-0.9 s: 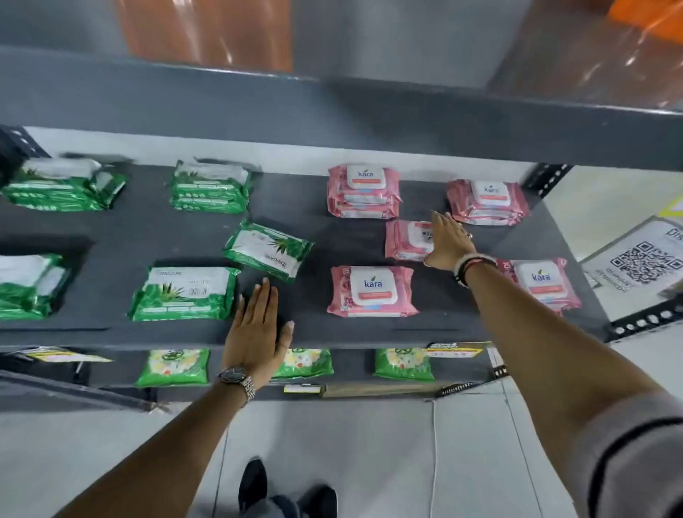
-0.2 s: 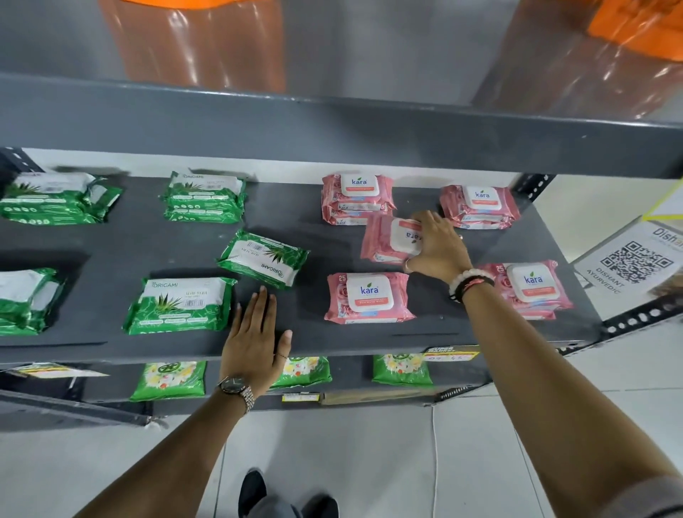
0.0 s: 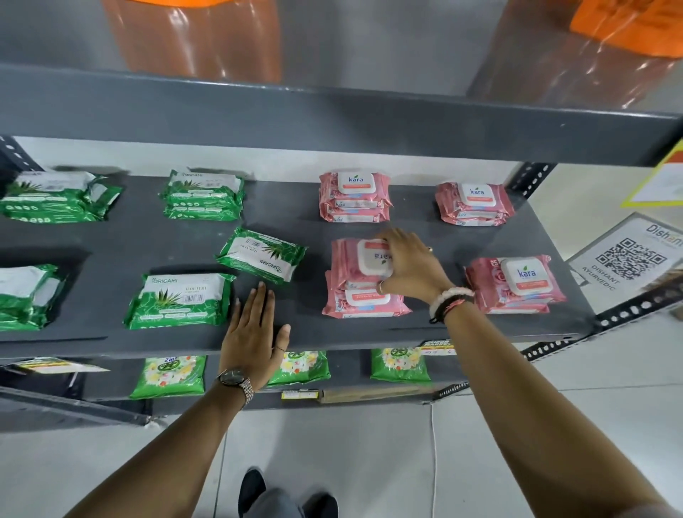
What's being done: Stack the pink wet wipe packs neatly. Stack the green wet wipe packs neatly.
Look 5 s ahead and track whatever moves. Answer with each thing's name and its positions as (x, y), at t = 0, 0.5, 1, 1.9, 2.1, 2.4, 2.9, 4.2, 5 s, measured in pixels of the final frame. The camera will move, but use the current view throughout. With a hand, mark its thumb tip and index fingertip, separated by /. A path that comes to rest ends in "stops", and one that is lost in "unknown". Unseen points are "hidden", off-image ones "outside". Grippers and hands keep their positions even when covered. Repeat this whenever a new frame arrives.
pink Kara wet wipe pack: (369, 262) (363, 280) (365, 282) (365, 278) (364, 278) (364, 279) (371, 281) stops
green aloe wet wipe pack: (261, 255) (261, 255) (261, 255) (261, 255) (261, 255) (261, 255) (259, 256) (173, 286) (166, 293)
left hand: (286, 324)/(267, 296) (286, 323)/(267, 293) (286, 324)/(268, 295) (287, 324)/(268, 294) (287, 325)/(269, 293) (287, 325)/(269, 291) (173, 316)/(159, 283) (97, 326)/(103, 296) (99, 327)/(104, 297)
right hand: (380, 287)/(381, 245) (362, 302)/(357, 243) (338, 263)/(388, 229) (360, 302)/(367, 257) (360, 301)/(368, 257) (360, 305)/(367, 257) (274, 278)/(286, 232) (147, 307)/(169, 254) (194, 284)/(138, 261)

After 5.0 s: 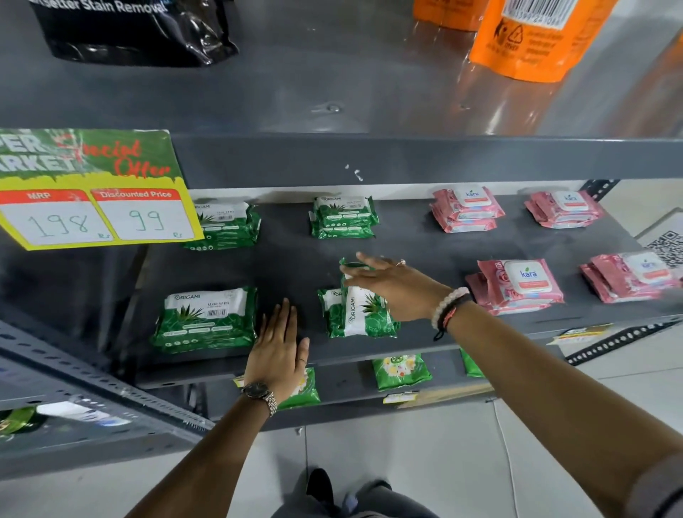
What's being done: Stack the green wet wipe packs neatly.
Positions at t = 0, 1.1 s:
right hand: (394, 292)/(341, 276) (354, 318)/(362, 270)

